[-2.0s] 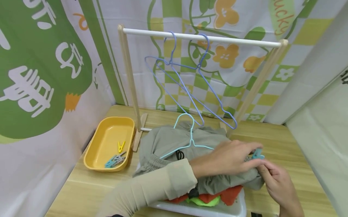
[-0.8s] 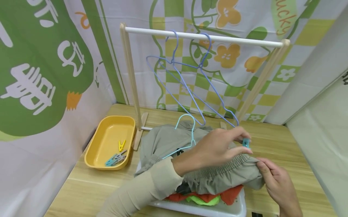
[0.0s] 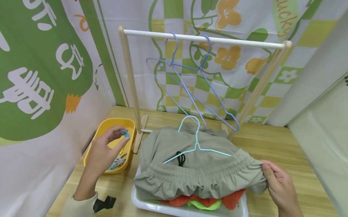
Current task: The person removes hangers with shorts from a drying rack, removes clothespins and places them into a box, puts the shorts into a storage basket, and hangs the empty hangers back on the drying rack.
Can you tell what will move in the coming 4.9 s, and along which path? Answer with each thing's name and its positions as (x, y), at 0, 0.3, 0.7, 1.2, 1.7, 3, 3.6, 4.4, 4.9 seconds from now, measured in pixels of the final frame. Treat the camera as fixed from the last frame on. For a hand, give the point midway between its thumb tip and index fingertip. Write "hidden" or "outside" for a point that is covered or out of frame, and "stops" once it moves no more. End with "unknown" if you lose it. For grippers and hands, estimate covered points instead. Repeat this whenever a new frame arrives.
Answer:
turquoise wire hanger: (197, 151) (197, 151) (197, 151) (197, 151) (201, 148) (203, 149) (198, 152) (184, 145) (180, 140)
blue clothespin: (125, 134) (105, 146) (103, 155) (107, 159) (111, 165) stops
left hand: (131, 134) (110, 145) (110, 152) (124, 152) (148, 169) (161, 159) (168, 160) (151, 155) (146, 153)
right hand: (260, 162) (259, 162) (259, 162) (259, 162) (265, 160) (265, 167) (263, 165) (271, 165) (263, 167)

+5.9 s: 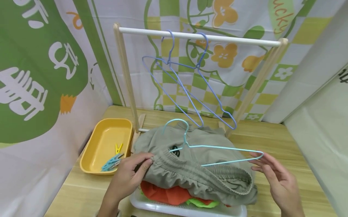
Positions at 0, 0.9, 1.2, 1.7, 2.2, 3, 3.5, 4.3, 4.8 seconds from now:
turquoise wire hanger: (189, 149) (202, 158) (214, 157) (231, 156) (249, 152) (302, 110) (281, 94) (247, 74) (232, 82)
left hand: (157, 160) (164, 162) (164, 162) (160, 162) (159, 162) (164, 179) (167, 185) (162, 175) (152, 155)
right hand: (263, 158) (254, 166) (270, 166) (286, 167) (302, 167) (326, 157) (309, 141) (285, 109) (273, 112)

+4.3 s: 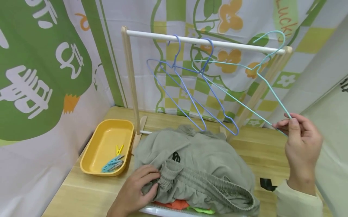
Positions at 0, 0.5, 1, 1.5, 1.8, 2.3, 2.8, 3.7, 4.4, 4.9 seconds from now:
grey-green shorts: (195, 171) (195, 171) (195, 171) (195, 171) (194, 170) (194, 169) (194, 168) (193, 167) (197, 175) (199, 181)
turquoise wire hanger: (251, 80) (236, 87) (239, 86) stops
left hand: (163, 178) (154, 158) (156, 141) (167, 132) (168, 131) (167, 134) (165, 134) (162, 132) (168, 166) (167, 180)
right hand: (288, 116) (276, 118) (269, 135) (231, 143) (222, 143) (222, 145) (223, 143) (230, 144) (224, 171) (221, 188)

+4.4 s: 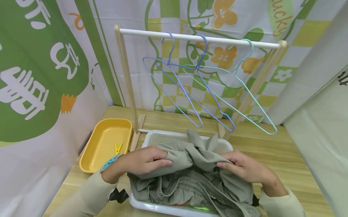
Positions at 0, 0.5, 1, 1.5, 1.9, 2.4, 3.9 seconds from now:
left hand: (165, 163) (164, 178) (167, 163) (166, 163) (164, 162) (159, 160) (161, 179)
right hand: (221, 167) (217, 184) (218, 165) (216, 167) (214, 164) (231, 172) (218, 186)

